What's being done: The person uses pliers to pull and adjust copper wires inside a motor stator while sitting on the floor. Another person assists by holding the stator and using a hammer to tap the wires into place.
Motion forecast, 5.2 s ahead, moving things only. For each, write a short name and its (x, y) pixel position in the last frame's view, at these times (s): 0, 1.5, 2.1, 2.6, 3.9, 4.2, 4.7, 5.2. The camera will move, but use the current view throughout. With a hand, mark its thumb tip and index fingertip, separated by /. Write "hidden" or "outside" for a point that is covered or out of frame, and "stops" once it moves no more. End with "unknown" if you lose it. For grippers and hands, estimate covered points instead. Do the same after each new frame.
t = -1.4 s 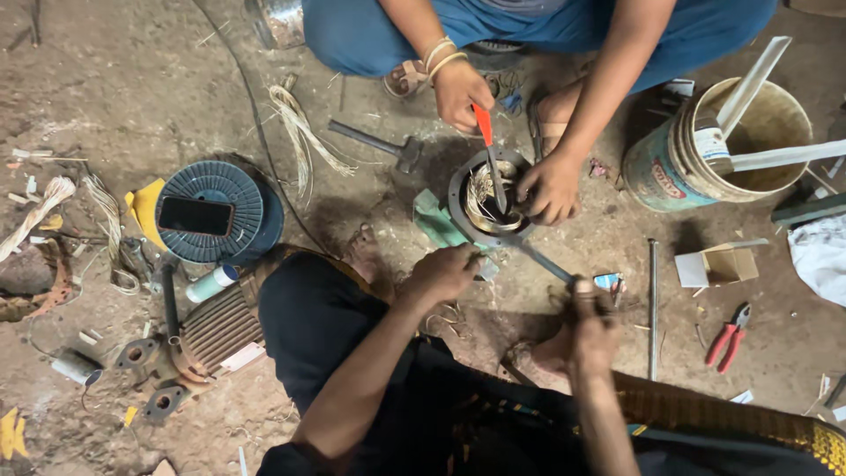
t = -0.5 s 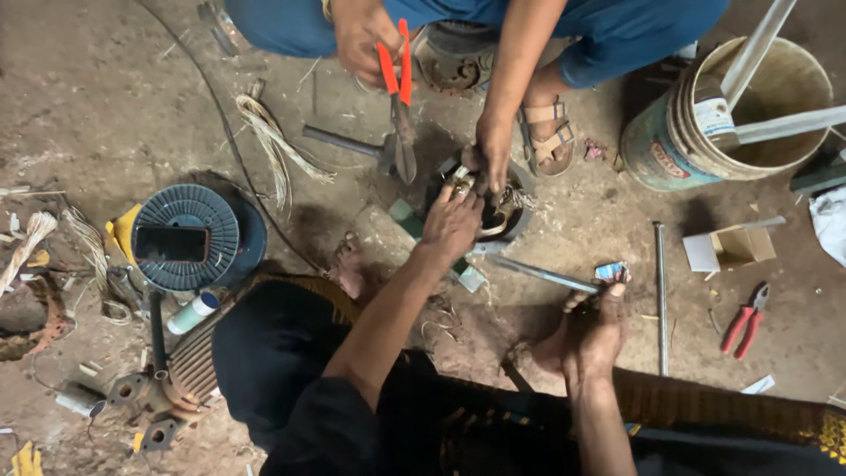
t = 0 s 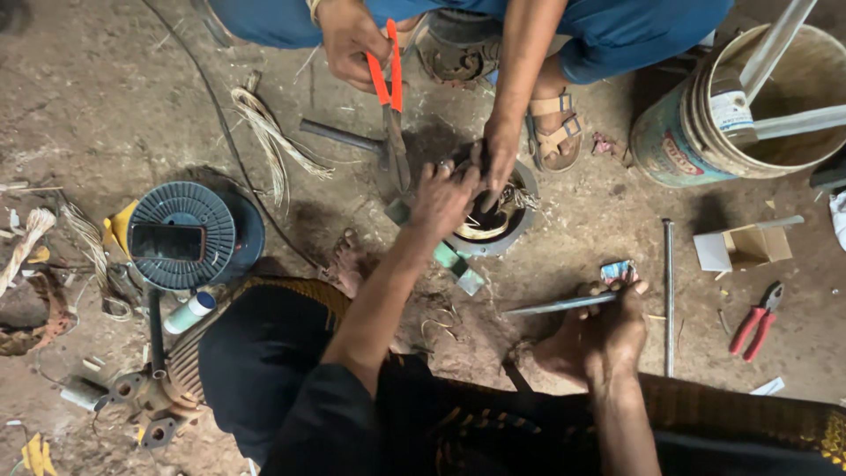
steel chisel: (571, 304) (551, 125) (535, 143) (536, 148) (524, 161) (513, 161) (519, 176) (566, 135)
left hand: (469, 204)/(473, 171) (479, 197)/(476, 175) (478, 197)/(476, 173) (477, 196)/(475, 173) (444, 261)/(436, 227) (445, 261)/(437, 224) (444, 261)/(433, 225) (443, 254)/(435, 217)
right hand: (645, 283)/(614, 282) (636, 85)/(598, 112) (595, 91)/(574, 123) (601, 96)/(579, 123) (577, 94)/(556, 119) (535, 127)/(523, 150) (548, 157)/(529, 167) (650, 69)/(623, 102)

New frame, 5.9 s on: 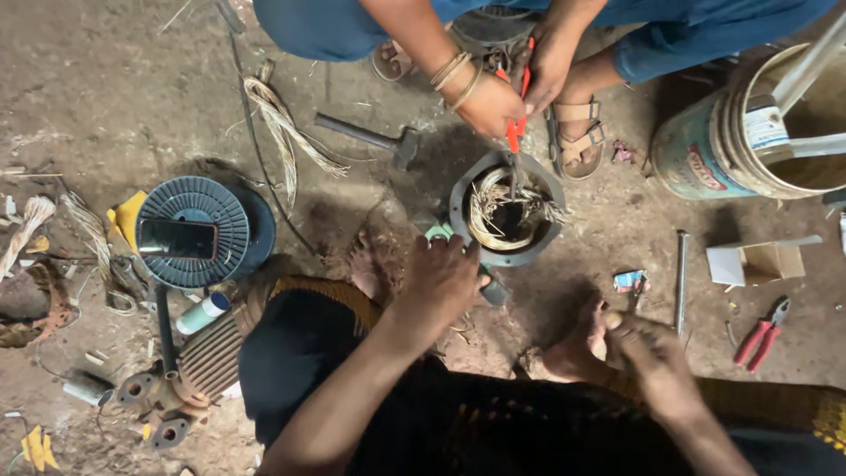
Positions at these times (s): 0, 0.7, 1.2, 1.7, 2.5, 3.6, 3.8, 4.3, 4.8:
steel chisel: (619, 331) (622, 352) (618, 350) (618, 348) (624, 341) (641, 345) (636, 349) (621, 358) (578, 314)
left hand: (483, 280)/(471, 243) (477, 282)/(468, 251) (481, 283)/(471, 250) (482, 282)/(470, 251) (455, 282)/(443, 277) (480, 279)/(463, 265) (456, 268)/(445, 267) (501, 251)/(488, 243) (503, 262)/(487, 254)
right hand: (612, 314)/(609, 341) (645, 300)/(645, 341) (640, 294)/(641, 332) (641, 291)/(640, 329) (648, 287)/(645, 326) (663, 293)/(659, 323) (663, 305)/(641, 320) (670, 297)/(649, 328) (625, 276)/(595, 285)

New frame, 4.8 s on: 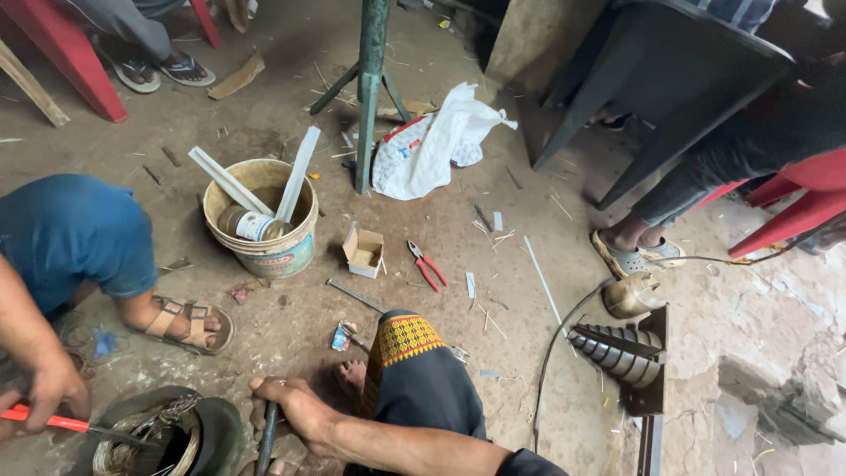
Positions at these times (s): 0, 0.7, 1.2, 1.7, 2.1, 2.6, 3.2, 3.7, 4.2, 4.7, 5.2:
steel chisel: (268, 434) (212, 461) (250, 432) (287, 419) (294, 400) (290, 414) (300, 398) (279, 418) (269, 389) (274, 374) (262, 364)
left hand: (256, 450)/(248, 459) outside (256, 408)/(257, 412) (277, 401)/(281, 409) (283, 415)/(297, 424) (303, 448)/(320, 438) (216, 446)/(189, 431) (205, 425)/(171, 428) (193, 442)/(161, 442) (187, 436)/(150, 448) (191, 427)/(148, 428)
right hand: (256, 386)/(255, 409) (412, 265)/(322, 244) (260, 365)/(217, 405) (282, 336)/(279, 387) (296, 332)/(288, 364) (278, 321)/(277, 366) (290, 319)/(307, 352) (273, 346)/(286, 374) (237, 401)/(259, 376) (212, 416)/(216, 367) (229, 408)/(238, 366)

